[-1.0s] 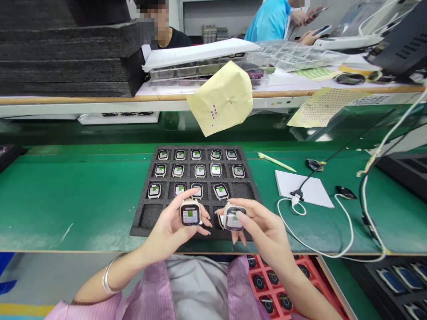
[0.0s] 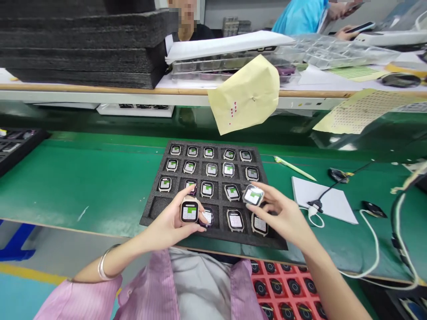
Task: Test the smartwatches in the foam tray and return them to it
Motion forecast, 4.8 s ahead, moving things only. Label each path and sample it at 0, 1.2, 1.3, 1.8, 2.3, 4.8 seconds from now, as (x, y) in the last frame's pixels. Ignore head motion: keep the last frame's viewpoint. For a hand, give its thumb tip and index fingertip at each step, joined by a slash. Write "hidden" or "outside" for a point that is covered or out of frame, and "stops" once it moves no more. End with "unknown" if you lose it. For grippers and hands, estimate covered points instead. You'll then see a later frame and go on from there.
silver smartwatch: (189, 212) hidden hidden (158, 207) stops
silver smartwatch: hidden (184, 210) (188, 210) (191, 199) (194, 209) hidden
purple smartwatch: (207, 218) (205, 213) (209, 209) (227, 200) (226, 208) hidden
left hand: (201, 225)/(197, 185) (182, 218)/(187, 205) (186, 218)/(191, 202) (200, 217)/(198, 191) (202, 213)/(208, 192) (34, 223)/(41, 211)
right hand: (248, 203)/(249, 183) (208, 221)/(203, 207) (213, 218)/(208, 200) (226, 209)/(228, 188) (226, 215)/(226, 190) unknown

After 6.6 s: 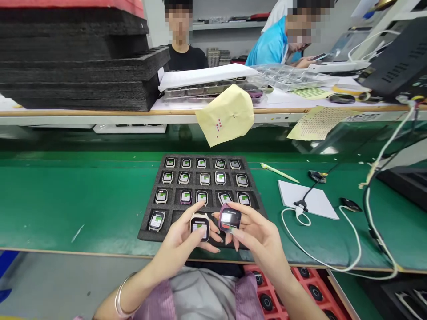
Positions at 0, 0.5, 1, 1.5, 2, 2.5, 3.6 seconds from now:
silver smartwatch: (199, 228) (197, 225) (195, 226) (191, 222) (186, 222) stops
purple smartwatch: (230, 219) (231, 224) (228, 225) (220, 226) (205, 223) hidden (206, 224)
silver smartwatch: hidden hidden hidden hidden hidden (234, 228) (203, 218)
silver smartwatch: (251, 223) (251, 223) (251, 223) (251, 223) (251, 223) (254, 227) (242, 213)
left hand: (206, 226)/(206, 199) (210, 235)/(203, 197) (205, 226)/(204, 199) (205, 231)/(196, 195) (188, 230)/(192, 212) (228, 237)/(226, 220) (206, 236)/(210, 212)
right hand: (231, 225)/(227, 203) (237, 224)/(228, 209) (231, 236)/(224, 209) (217, 237)/(213, 210) (209, 232)/(201, 217) (258, 234)/(254, 222) (234, 222)/(234, 198)

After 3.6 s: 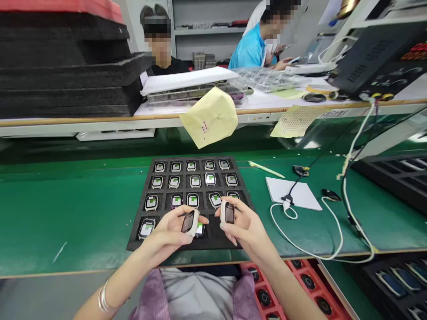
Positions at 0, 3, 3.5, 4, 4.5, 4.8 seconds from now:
silver smartwatch: (228, 213) hidden hidden (214, 213) (215, 220) (214, 221)

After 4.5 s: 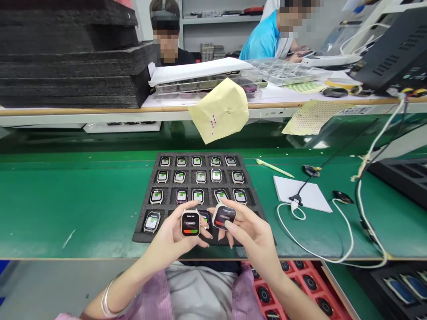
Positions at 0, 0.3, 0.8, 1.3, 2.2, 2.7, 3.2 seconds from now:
silver smartwatch: (191, 223) (192, 224) (194, 227) (191, 224) (190, 225) (199, 227) (226, 222)
silver smartwatch: (224, 217) (223, 218) (227, 223) (223, 224) (224, 228) (242, 223) (250, 222)
left hand: (204, 235)/(201, 201) (202, 236)/(202, 200) (201, 235)/(203, 201) (202, 235)/(199, 199) (202, 230)/(201, 200) (212, 242)/(201, 197) (240, 240)/(234, 212)
right hand: (226, 220)/(221, 199) (222, 225)/(220, 198) (225, 221)/(221, 207) (223, 235)/(220, 206) (225, 238)/(220, 209) (241, 234)/(238, 205) (262, 217)/(258, 199)

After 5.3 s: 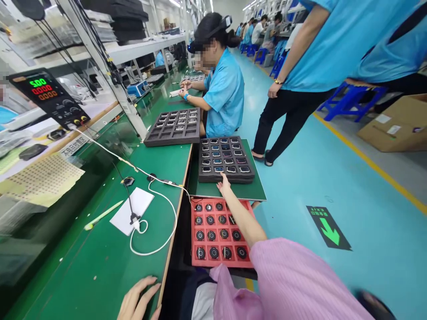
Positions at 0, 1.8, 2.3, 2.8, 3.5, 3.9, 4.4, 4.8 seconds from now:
black foam tray of smartwatches: (225, 158) (213, 272) outside outside outside stops
black charging puck with white cable: (151, 178) (151, 178) (151, 178) (142, 178) outside outside outside outside
silver smartwatch: hidden (74, 279) hidden hidden hidden outside hidden hidden
silver smartwatch: hidden (128, 231) outside outside outside stops

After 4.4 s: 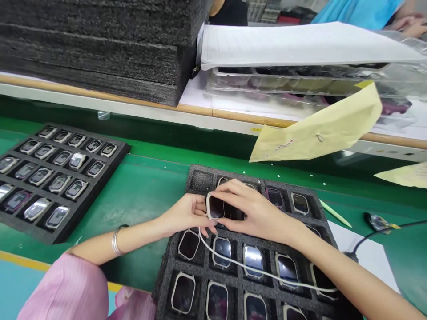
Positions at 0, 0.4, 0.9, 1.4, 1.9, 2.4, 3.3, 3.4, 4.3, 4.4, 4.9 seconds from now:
black charging puck with white cable: (207, 206) (204, 209) hidden hidden hidden (207, 214) (224, 217) (226, 218) hidden hidden hidden
silver smartwatch: (216, 206) (209, 207) (210, 210) (209, 221) (209, 212) (206, 176) (205, 186) stops
silver smartwatch: (223, 181) (223, 181) (223, 181) (223, 181) (223, 181) (226, 183) (231, 186) (238, 199) (224, 226) stops
left hand: (220, 225)/(218, 214) (218, 215)/(214, 210) (218, 214)/(214, 212) (214, 233)/(211, 230) (217, 220)/(213, 212) (222, 224)/(215, 216) (237, 232)/(230, 224) (237, 237)/(231, 224) (234, 232)/(228, 230) stops
right hand: (221, 214)/(211, 197) (214, 216)/(206, 198) (212, 218)/(205, 198) (220, 228)/(208, 214) (212, 222)/(206, 202) (201, 182)/(202, 172) (227, 195)/(228, 183) (234, 209)/(230, 192) (224, 234)/(219, 212) (224, 236)/(219, 213) (224, 238)/(219, 215)

